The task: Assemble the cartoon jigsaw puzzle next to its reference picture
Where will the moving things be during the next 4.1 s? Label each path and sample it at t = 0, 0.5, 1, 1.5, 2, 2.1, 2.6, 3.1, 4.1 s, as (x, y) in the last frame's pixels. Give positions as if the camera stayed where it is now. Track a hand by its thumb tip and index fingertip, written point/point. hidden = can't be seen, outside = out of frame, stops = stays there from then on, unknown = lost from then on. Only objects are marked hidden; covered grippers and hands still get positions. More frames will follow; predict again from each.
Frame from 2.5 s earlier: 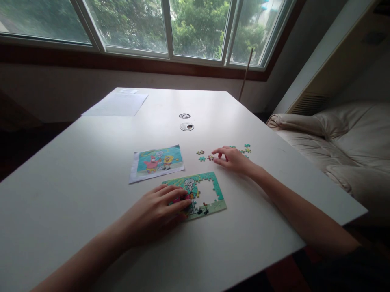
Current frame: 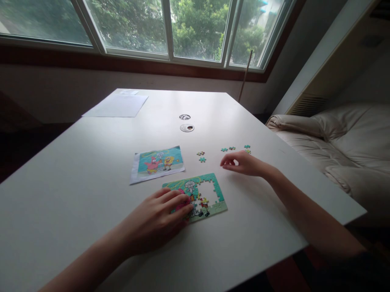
yellow and teal jigsaw piece with dark markings: (201, 153) (201, 153) (201, 153) (201, 154) (206, 154) (206, 159) (202, 190) (202, 195) (201, 194)
right hand: (225, 167)/(223, 168) (245, 150)/(243, 150) (217, 155)/(215, 153) (202, 156)/(200, 155) (210, 157)/(205, 155) (212, 158)/(206, 158) (202, 186)/(199, 186) (202, 192)/(199, 190) (210, 179)/(208, 177)

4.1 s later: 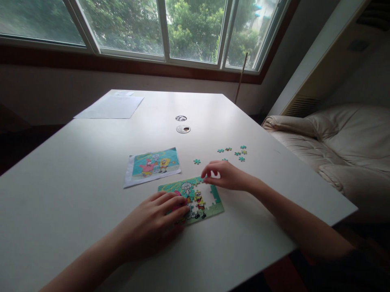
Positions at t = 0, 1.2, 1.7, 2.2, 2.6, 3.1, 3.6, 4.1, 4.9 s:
yellow and green jigsaw piece: (244, 152) (235, 157) (207, 184) (200, 184) (191, 193) (189, 196) (202, 188) (207, 193) (204, 195)
left hand: (179, 222)/(191, 211) (179, 222)/(191, 211) (179, 223)/(191, 211) (184, 211)/(191, 208) (186, 201)/(187, 203) (184, 198)/(183, 204) (179, 199)/(181, 198) (176, 203)/(180, 199) (176, 203)/(180, 199)
right hand: (206, 180)/(204, 179) (235, 160)/(237, 158) (208, 185)/(206, 183) (201, 183)/(198, 181) (192, 196)/(196, 191) (193, 200)/(194, 195) (204, 188)/(210, 192) (209, 192)/(211, 197) (207, 200)/(204, 193)

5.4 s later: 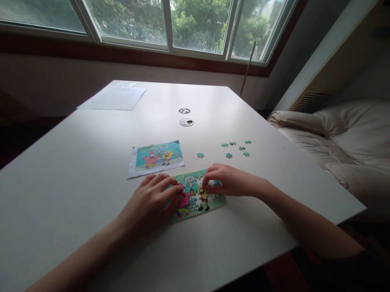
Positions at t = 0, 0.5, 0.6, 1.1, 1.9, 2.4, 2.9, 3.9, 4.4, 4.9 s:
teal and brown jigsaw piece: (233, 144) (233, 144) (233, 144) (233, 144) (233, 144) (233, 144) (233, 144) (233, 144) (233, 143) (216, 165)
left hand: (178, 195)/(183, 192) (179, 195)/(183, 192) (179, 195)/(183, 192) (185, 206)/(192, 202) (184, 209)/(195, 205) (184, 209)/(194, 206) (185, 209)/(195, 205) (184, 209)/(195, 205) (185, 208)/(194, 205) (184, 210)/(193, 208)
right hand: (208, 192)/(205, 193) (209, 192)/(208, 194) (210, 192)/(207, 194) (225, 188)/(217, 172) (237, 158)/(234, 153) (238, 149)/(245, 149) (239, 152)/(241, 151) (236, 145)/(235, 142) (233, 146)/(235, 144) (216, 161)/(214, 160)

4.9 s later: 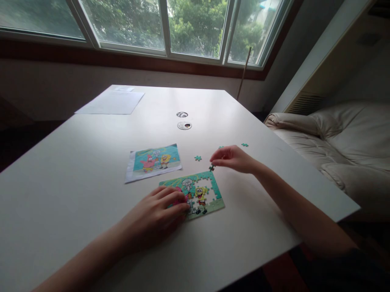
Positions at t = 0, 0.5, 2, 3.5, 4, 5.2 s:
teal and brown jigsaw piece: (212, 168) (192, 201) hidden hidden hidden hidden
teal jigsaw piece: (226, 158) (226, 158) hidden (225, 165) (214, 186) (213, 195)
right hand: (213, 164)/(211, 163) (195, 199)/(192, 196) (222, 171)/(223, 171) (229, 167)/(229, 165) (216, 185)/(215, 184) (215, 195)/(213, 194)

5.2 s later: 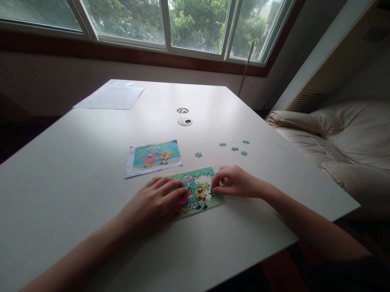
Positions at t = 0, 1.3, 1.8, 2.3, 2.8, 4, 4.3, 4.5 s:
teal jigsaw piece: (213, 191) (211, 193) (214, 195) (214, 177) (205, 185) (226, 158) stops
left hand: (181, 200)/(188, 194) (210, 240)/(219, 222) (222, 237)/(223, 220) (213, 227)/(221, 219) (200, 187)/(201, 192) (186, 178)/(186, 177) stops
right hand: (215, 191)/(213, 190) (215, 196)/(209, 193) (217, 197)/(212, 197) (216, 178)/(213, 177) (208, 189)/(210, 183) (238, 150)/(236, 146) (235, 151)/(234, 149) (236, 153)/(235, 151)

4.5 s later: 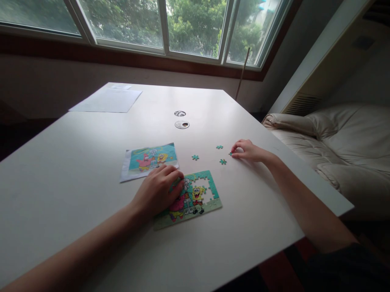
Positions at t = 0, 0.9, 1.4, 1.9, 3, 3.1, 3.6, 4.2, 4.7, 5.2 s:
teal jigsaw piece: (231, 154) (205, 177) (199, 183) (202, 181) (205, 194) (205, 194) (205, 195) hidden hidden hidden
left hand: (182, 181)/(183, 181) (192, 182)/(193, 186) (199, 188)/(196, 194) (200, 186)/(199, 194) (201, 231)/(207, 211) (202, 230)/(207, 211) (209, 232)/(214, 214) (210, 232)/(214, 211) stops
right hand: (233, 156)/(232, 154) (209, 179)/(211, 172) (204, 186)/(206, 179) (205, 176)/(206, 177) (203, 195)/(204, 194) (203, 195)/(203, 194) (215, 179)/(212, 177) (216, 195)/(209, 179) (241, 148)/(237, 144) (246, 150)/(243, 147)

